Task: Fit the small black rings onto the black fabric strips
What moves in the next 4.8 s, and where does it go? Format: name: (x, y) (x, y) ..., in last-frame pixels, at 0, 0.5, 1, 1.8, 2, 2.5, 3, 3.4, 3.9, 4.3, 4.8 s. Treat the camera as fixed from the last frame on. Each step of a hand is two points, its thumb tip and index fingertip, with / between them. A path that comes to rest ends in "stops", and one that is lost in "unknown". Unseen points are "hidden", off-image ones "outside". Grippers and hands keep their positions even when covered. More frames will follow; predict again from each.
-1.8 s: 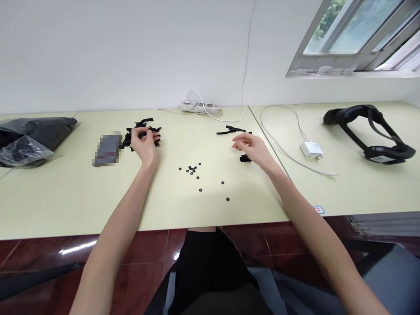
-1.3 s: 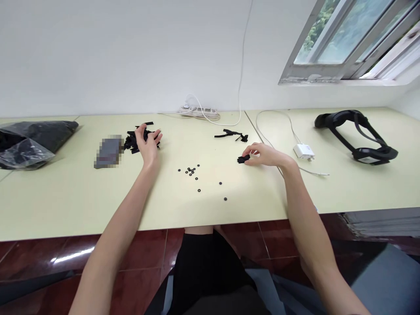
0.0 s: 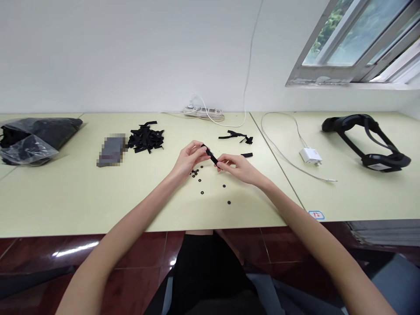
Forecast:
black fabric strip: (211, 156) (203, 151) (194, 143) (211, 154) (212, 155) (217, 157) (218, 161) (218, 153) (205, 146) (210, 156) (216, 160)
small black ring: (202, 192) (202, 192) (202, 192) (202, 192) (202, 192) (202, 192) (202, 192) (202, 192) (202, 192) (209, 174) hidden
left hand: (207, 147)/(202, 149) (201, 141)/(195, 143) (196, 139)/(191, 141) (215, 160)/(216, 147) (216, 161)/(217, 147) (220, 163)/(224, 150) (222, 163)/(224, 149) (217, 156)/(215, 157) (207, 148)/(204, 150) (211, 154)/(206, 157) (218, 161)/(213, 164)
right hand: (217, 163)/(217, 170) (204, 178)/(197, 178) (212, 165)/(204, 168) (219, 163)/(220, 169) (220, 157)/(219, 160) (218, 156)/(219, 157) (217, 156)/(219, 157) (217, 157)/(219, 157) (204, 193)/(203, 195) (209, 174)/(209, 177) (218, 161)/(218, 165)

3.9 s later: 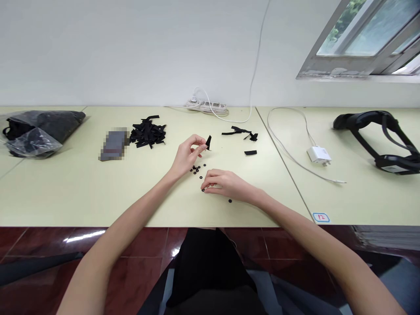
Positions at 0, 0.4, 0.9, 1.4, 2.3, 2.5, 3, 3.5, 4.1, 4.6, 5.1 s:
black fabric strip: (207, 143) (212, 154) (218, 158) (221, 153) (221, 150) (221, 149) (216, 149) (218, 148) (217, 153) (219, 153) (217, 148)
small black ring: (203, 190) (210, 172) hidden hidden hidden hidden hidden hidden hidden hidden hidden
left hand: (209, 145)/(206, 147) (213, 152)/(208, 154) (219, 159)/(214, 162) (221, 156)/(217, 157) (220, 153)/(217, 155) (219, 154)/(216, 156) (218, 149)/(213, 157) (221, 153)/(215, 157) (218, 151)/(213, 152) (219, 153)/(214, 150) (216, 148)/(210, 148)
right hand: (204, 191)/(203, 193) (210, 172)/(210, 175) (219, 159)/(220, 163) (222, 155)/(222, 157) (220, 156)/(221, 156) (219, 155)/(221, 157) (220, 158)/(221, 152) (220, 153)/(222, 154) (219, 155)/(222, 157) (222, 149)/(223, 155) (227, 144)/(222, 153)

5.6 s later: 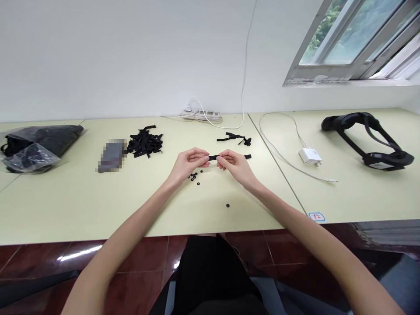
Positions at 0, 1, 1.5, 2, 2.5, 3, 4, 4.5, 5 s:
black fabric strip: (247, 157) (238, 153) (216, 167) (215, 161) (213, 165) (212, 160) (199, 157) (204, 160) (208, 158)
left hand: (212, 158)/(208, 156) (161, 136)/(161, 134) (216, 169)/(213, 165) (208, 158)/(206, 158) (209, 159)/(208, 160) (208, 158)/(206, 158) (203, 151)/(196, 153) (203, 149)/(200, 143) (210, 157)/(205, 148)
right hand: (215, 157)/(218, 162) (239, 155)/(238, 156) (215, 162)/(215, 162) (218, 164)/(216, 152) (211, 164)/(212, 165) (209, 165)/(210, 170) (211, 161)/(212, 166) (212, 160)/(213, 161) (209, 165)/(209, 166)

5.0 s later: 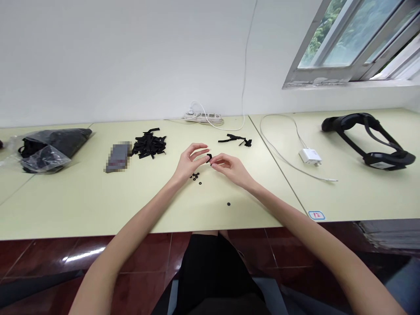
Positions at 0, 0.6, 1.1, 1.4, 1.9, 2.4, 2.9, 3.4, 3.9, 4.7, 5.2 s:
black fabric strip: (209, 157) (209, 157) (213, 155) (209, 158) (215, 154) (218, 156) (216, 157) (209, 153) (206, 152) (208, 158) (211, 156)
left hand: (211, 157)/(206, 149) (210, 155)/(205, 150) (212, 154)/(214, 153) (212, 156)/(210, 155) (217, 162)/(218, 154) (219, 164)/(219, 155) (217, 159)/(214, 159) (208, 153)/(206, 155) (207, 152)/(204, 152) (210, 159)/(203, 160) (209, 157)/(208, 160)
right hand: (211, 164)/(211, 165) (209, 165)/(209, 167) (212, 162)/(212, 163) (211, 163)/(212, 164) (216, 158)/(217, 158) (215, 157)/(217, 158) (215, 159)/(217, 161) (213, 167)/(212, 167) (202, 183)/(202, 187) (203, 186)/(204, 190) (212, 165)/(215, 167)

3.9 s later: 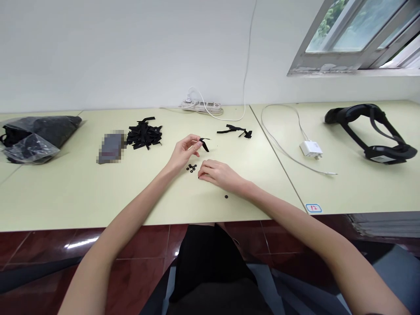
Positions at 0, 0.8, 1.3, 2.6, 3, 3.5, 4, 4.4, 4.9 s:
black fabric strip: (203, 144) (205, 149) (208, 148) (211, 152) stops
left hand: (205, 143)/(202, 143) (207, 151)/(200, 152) (207, 149)/(205, 152) (214, 150)/(209, 151) (213, 150)/(210, 152) (214, 151)/(210, 153) (214, 152)/(209, 154) (214, 150)/(211, 153) (213, 151)/(208, 149)
right hand: (199, 175)/(199, 179) (200, 179)/(201, 183) (210, 158)/(212, 160) (212, 152)/(214, 152) (211, 151)/(214, 151) (211, 152)/(215, 153) (211, 152)/(215, 154) (212, 151)/(213, 145) (215, 148)/(216, 150)

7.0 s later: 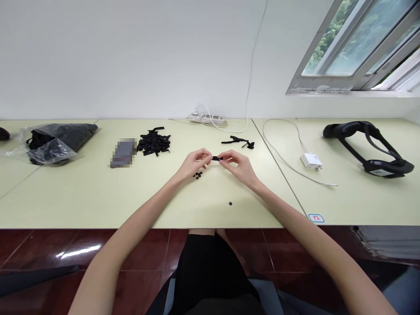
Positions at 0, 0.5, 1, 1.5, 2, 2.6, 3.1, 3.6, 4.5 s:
black fabric strip: (216, 158) (216, 158) (217, 157) (216, 157) (218, 156) (158, 138) hidden hidden hidden
black fabric strip: (249, 145) (249, 145) (249, 145) (249, 145) (249, 145) (249, 145) (246, 144) (220, 159) (196, 151)
left hand: (216, 156)/(212, 160) (215, 156)/(212, 160) (215, 155)/(211, 160) (214, 155)/(211, 159) (214, 156)/(213, 156) (155, 135)/(151, 133) (179, 137)/(178, 135) (219, 161)/(221, 154) (201, 144)/(196, 145)
right hand: (219, 160)/(218, 159) (219, 160)/(219, 159) (222, 155)/(221, 161) (220, 158)/(221, 165) (221, 156)/(223, 163) (222, 160)/(221, 165) (248, 149)/(245, 146) (220, 156)/(222, 153) (205, 181)/(194, 177)

